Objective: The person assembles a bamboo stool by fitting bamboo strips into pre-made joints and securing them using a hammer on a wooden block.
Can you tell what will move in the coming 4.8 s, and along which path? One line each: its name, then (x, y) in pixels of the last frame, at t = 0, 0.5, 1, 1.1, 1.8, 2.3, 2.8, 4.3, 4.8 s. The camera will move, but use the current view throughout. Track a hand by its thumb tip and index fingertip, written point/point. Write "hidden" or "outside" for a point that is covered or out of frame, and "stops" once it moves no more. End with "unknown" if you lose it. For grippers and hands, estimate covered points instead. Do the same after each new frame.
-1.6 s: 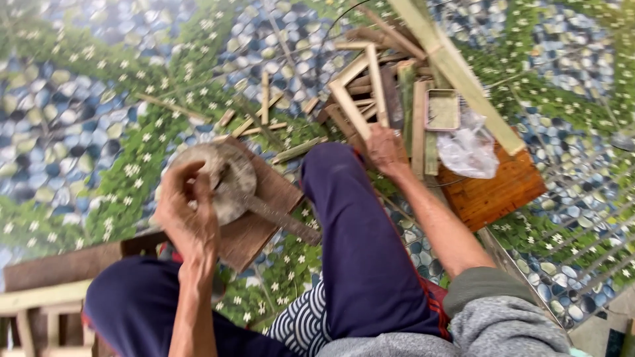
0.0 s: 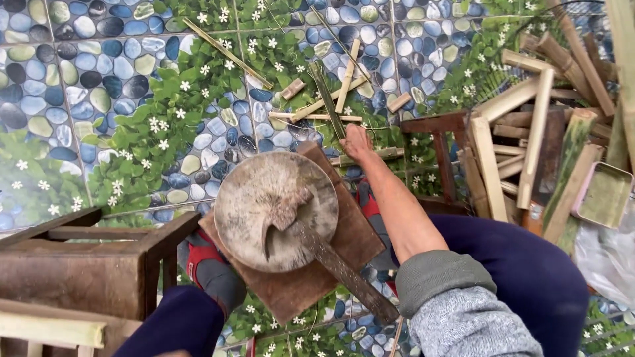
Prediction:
wide green bamboo piece with tenon ends: (371, 156) (371, 156) (341, 97) (332, 81) (112, 299) (108, 271) outside (174, 333) (194, 319)
narrow dark green bamboo strip: (327, 101) (327, 101) (327, 101) (327, 101) (327, 101) (327, 97) outside (514, 182) (525, 190)
right hand: (341, 142)/(346, 139) (340, 141)/(352, 134) (349, 136)/(352, 128) (334, 103)/(340, 90) (330, 132)/(343, 128) (333, 131)/(335, 128) (482, 64)/(502, 29) (484, 211)/(498, 203) (477, 210)/(489, 195)

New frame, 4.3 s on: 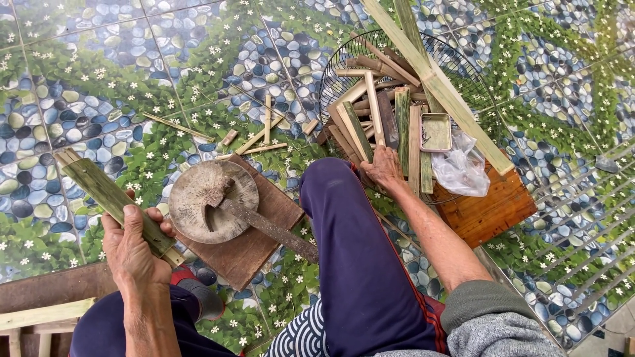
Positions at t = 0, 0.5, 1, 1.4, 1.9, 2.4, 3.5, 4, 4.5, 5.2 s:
wide green bamboo piece with tenon ends: (117, 205) (128, 199) (128, 204) (139, 198) (143, 193) (190, 186) (203, 160) (186, 154) (167, 163) (162, 164)
left hand: (127, 206)/(128, 194) (135, 202)/(136, 191) (134, 202)/(136, 191) (131, 202)/(145, 186) (132, 200)/(153, 181) (186, 194)/(193, 182) (145, 193)/(182, 184) (130, 197)/(138, 189) (111, 204)/(121, 197) (83, 210)/(113, 193)
right hand: (364, 164)/(373, 157) (360, 165)/(367, 155) (391, 177)/(392, 151) (385, 176)/(387, 154) (319, 118)/(312, 107) (188, 172)/(191, 159) (228, 122)/(228, 123) (218, 130)/(217, 123) (218, 120)/(205, 107) (226, 119)/(215, 110)

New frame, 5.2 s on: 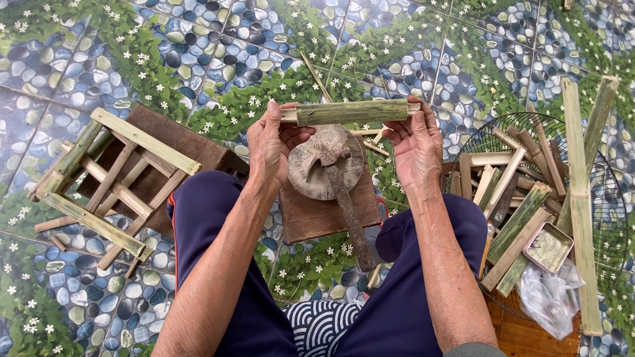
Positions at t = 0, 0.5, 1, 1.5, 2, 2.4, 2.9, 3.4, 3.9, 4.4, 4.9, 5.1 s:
claw hammer: (345, 205) (345, 205) (345, 205) (345, 205) (345, 205) (345, 205) (345, 205) (340, 193) (320, 209) (569, 207) (507, 239) (506, 236)
wide green bamboo piece with tenon ends: (349, 112) (354, 110) (352, 110) (348, 111) (356, 146) (353, 143) (348, 142) (338, 124) (330, 114) (333, 125) (349, 133) (353, 136)
left hand: (272, 105)/(294, 106) (309, 111)/(300, 93) (311, 111)/(301, 90) (305, 110)/(297, 94) (338, 139)/(324, 122) (345, 157)/(344, 148) (337, 151)/(337, 144) (328, 138)/(331, 129) (314, 127)/(319, 117) (328, 140)/(326, 127) (343, 147)/(341, 138) (350, 152)/(345, 139)
right hand: (420, 113)/(414, 99) (420, 115)/(414, 104) (413, 119)/(409, 108) (409, 120)/(404, 109) (405, 121)/(399, 114) (388, 126)/(379, 122) (395, 126)/(381, 125) (335, 217)/(350, 205) (324, 226)/(336, 218) (530, 216)/(542, 199) (483, 241)/(508, 240) (478, 241)/(501, 240)

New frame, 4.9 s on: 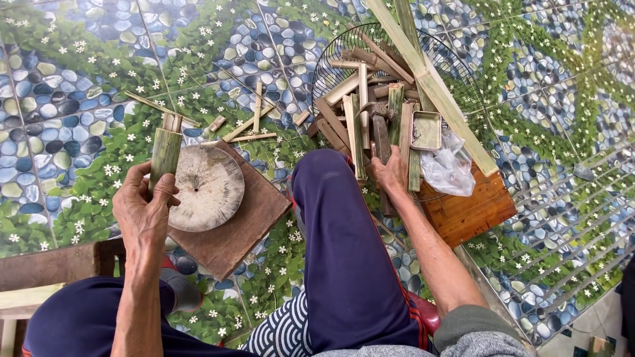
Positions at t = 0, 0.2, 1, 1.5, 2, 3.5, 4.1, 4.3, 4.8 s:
claw hammer: (381, 149) (377, 147) (349, 143) stops
wide green bamboo piece with tenon ends: (165, 159) (172, 158) (183, 171) (181, 205) (179, 204) (172, 207) stops
narrow dark green bamboo strip: (355, 137) (355, 137) (349, 136) (280, 124) (238, 220) (236, 231) stops
left hand: (167, 176)/(162, 168) (179, 175)/(169, 166) (199, 186)/(178, 167) (195, 192)/(193, 186) (187, 196)/(193, 192) (203, 213)/(202, 195) (214, 212)/(203, 193) (208, 214)/(203, 194) (204, 216)/(202, 194)
right hand: (374, 159)/(392, 145) (371, 161)/(388, 148) (355, 160)/(362, 168) (298, 162)/(301, 166) (259, 243)/(260, 239) (253, 245)/(254, 246) stops

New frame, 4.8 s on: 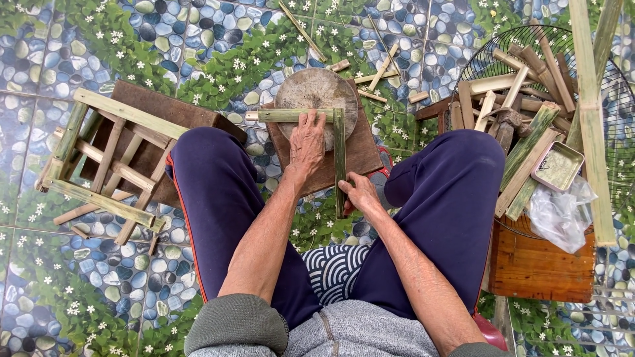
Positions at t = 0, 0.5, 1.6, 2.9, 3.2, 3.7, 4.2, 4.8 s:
wide green bamboo piece with tenon ends: (293, 116) (292, 116) (305, 104) (313, 102) (312, 104) (319, 103) (316, 102) (307, 103)
narrow dark green bamboo strip: (340, 163) (339, 163) (338, 163) (341, 146) (341, 147) (345, 146) (343, 146) (339, 144)
small metal nail: hidden hidden hidden hidden hidden hidden (566, 162) (453, 137)
left hand: (313, 138)/(323, 117) (316, 140)/(323, 126) (316, 114)/(323, 106) (337, 163)/(337, 141) (336, 163)/(337, 143) (342, 163)/(341, 143) (340, 163)/(338, 143) (337, 164)/(336, 142)
right hand: (340, 183)/(338, 186) (340, 184)/(338, 188) (332, 184)/(330, 189) (344, 183)/(341, 187) (575, 125)/(574, 121) (545, 170)/(552, 156) (562, 167)/(565, 159) (456, 78)/(464, 70)

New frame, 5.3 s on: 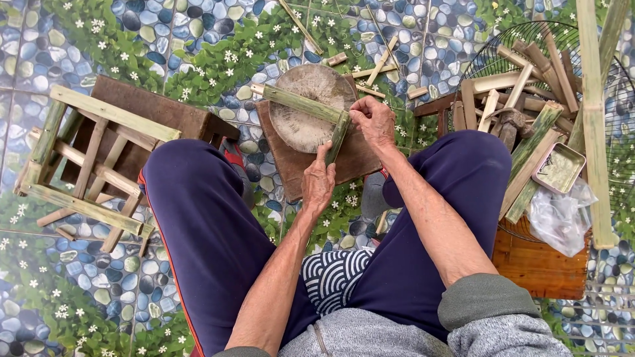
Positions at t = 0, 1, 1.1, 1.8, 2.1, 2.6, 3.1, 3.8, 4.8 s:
left hand: (331, 166)/(332, 144) (331, 168)/(331, 142) (331, 168)/(331, 142) (331, 167)/(331, 142) (330, 168)/(332, 144) (330, 169)/(330, 143) (332, 169)/(332, 144) (331, 169)/(332, 145) (339, 152)/(341, 129)
right hand: (349, 112)/(351, 109) (344, 111)/(346, 108) (344, 111)/(346, 108) (342, 113)/(345, 110) (345, 112)/(347, 110) (358, 116)/(360, 116) (344, 116)/(346, 114) (343, 117)/(346, 116) (344, 123)/(347, 125)

